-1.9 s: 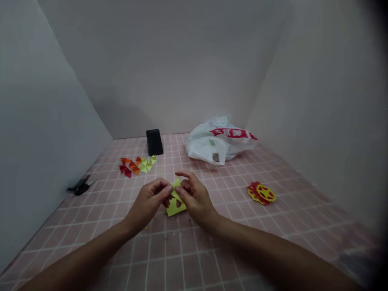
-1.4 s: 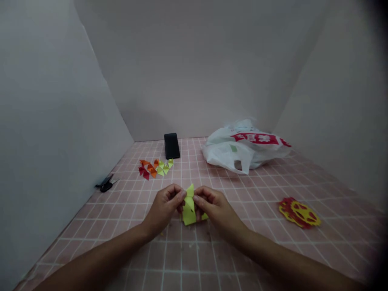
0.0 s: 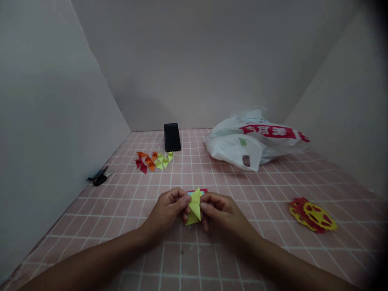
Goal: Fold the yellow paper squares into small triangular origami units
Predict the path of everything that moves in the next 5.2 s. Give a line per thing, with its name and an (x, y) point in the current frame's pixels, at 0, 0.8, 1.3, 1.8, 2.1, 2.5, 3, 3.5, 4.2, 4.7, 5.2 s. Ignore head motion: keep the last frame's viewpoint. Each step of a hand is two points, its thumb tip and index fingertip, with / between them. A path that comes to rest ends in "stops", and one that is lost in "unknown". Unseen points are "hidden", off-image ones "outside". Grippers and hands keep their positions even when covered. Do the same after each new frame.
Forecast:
folded yellow paper square: (195, 204) (195, 203) (194, 203) (198, 207) (198, 207) (198, 206) (200, 208) (200, 208) (204, 213) (207, 214) (202, 214)
left hand: (192, 196)/(187, 204) (192, 195)/(189, 205) (192, 194)/(187, 205) (195, 202)/(190, 211) (195, 202)/(191, 212) (193, 199)/(192, 206) (203, 220)/(198, 199) (193, 217)/(199, 202) (196, 219)/(195, 233) (197, 222)/(197, 228) (199, 207)/(200, 212)
right hand: (198, 203)/(196, 208) (198, 207)/(197, 212) (200, 207)/(198, 211) (201, 212)/(200, 216) (199, 211)/(198, 214) (199, 209)/(200, 214) (207, 213)/(207, 220) (207, 215)/(205, 222) (211, 216)/(209, 218) (217, 215)/(206, 211) (206, 216)/(201, 223)

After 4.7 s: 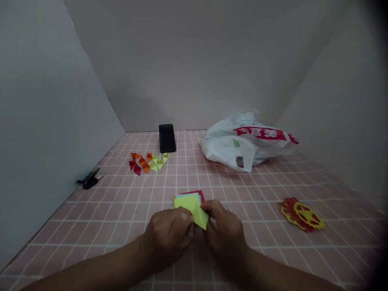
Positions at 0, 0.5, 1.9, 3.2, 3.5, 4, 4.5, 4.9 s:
folded yellow paper square: (201, 217) (195, 217) (194, 211) (192, 204) (190, 204) (190, 206) stops
left hand: (191, 225)/(191, 231) (193, 209)/(194, 215) (191, 206)/(187, 213) (193, 211)/(189, 212) (192, 208)/(186, 213) stops
right hand: (211, 217)/(200, 214) (199, 218)/(195, 226) (195, 207)/(194, 203) (192, 209)/(191, 208) (193, 209)/(193, 213) (195, 208)/(196, 211) stops

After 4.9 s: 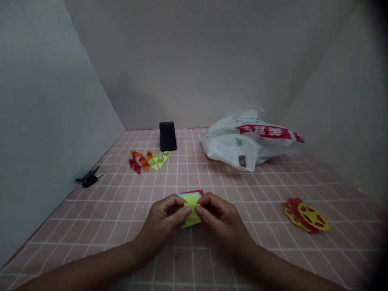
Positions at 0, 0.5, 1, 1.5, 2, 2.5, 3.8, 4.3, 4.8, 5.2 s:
left hand: (192, 209)/(188, 215) (193, 210)/(184, 221) (191, 205)/(182, 218) (193, 209)/(186, 220) (194, 210)/(184, 221) (197, 215)/(185, 222) (191, 213)/(195, 212) (193, 209)/(186, 215) stops
right hand: (196, 208)/(198, 213) (198, 202)/(202, 215) (192, 209)/(200, 220) (195, 207)/(199, 217) (199, 201)/(202, 216) (193, 209)/(200, 219) (196, 202)/(198, 203) (191, 211)/(197, 218) (192, 209)/(198, 219) (192, 207)/(200, 218)

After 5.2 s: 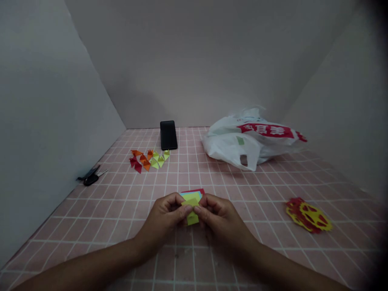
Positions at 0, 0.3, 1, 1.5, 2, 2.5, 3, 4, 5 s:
left hand: (192, 206)/(185, 213) (198, 212)/(188, 220) (190, 202)/(187, 212) (191, 202)/(185, 212) (192, 206)/(192, 202) (193, 203)/(192, 199) (196, 208)/(191, 207) (191, 207)/(188, 205) (187, 206)/(187, 198)
right hand: (194, 206)/(202, 217) (197, 203)/(202, 213) (196, 201)/(202, 213) (196, 201)/(203, 215) (200, 194)/(198, 210) (198, 200)/(195, 202) (198, 198)/(200, 208) (197, 210)/(199, 204) (198, 210)/(195, 195)

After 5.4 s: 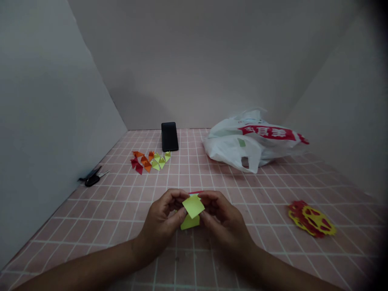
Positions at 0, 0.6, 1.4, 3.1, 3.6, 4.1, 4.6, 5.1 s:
folded yellow paper square: (193, 206) (194, 208) (193, 209) (188, 200) (188, 198) (194, 210) (196, 215) (197, 214)
white plastic bag with red print: (251, 141) (251, 141) (251, 141) hidden (288, 125) (283, 131) stops
left hand: (189, 208)/(188, 200) (188, 207)/(186, 202) (187, 209)/(186, 204) (189, 204)/(185, 199) (188, 201)/(183, 196) (193, 213)/(191, 208) (193, 218)/(194, 215) (196, 215)/(193, 214)
right hand: (199, 211)/(196, 198) (201, 212)/(197, 206) (202, 212)/(199, 209) unknown

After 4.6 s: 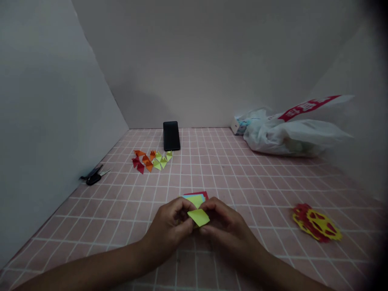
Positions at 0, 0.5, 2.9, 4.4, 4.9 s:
folded yellow paper square: (198, 217) (199, 216) (205, 211) (202, 215) (202, 216)
left hand: (194, 220)/(196, 217) (198, 217)/(195, 216) (135, 271)/(132, 283) (200, 217)/(198, 218) (200, 217)/(200, 218)
right hand: (199, 227)/(199, 219) (204, 217)/(205, 223) (210, 213)/(212, 216) (208, 216)/(209, 223) (207, 216)/(208, 221)

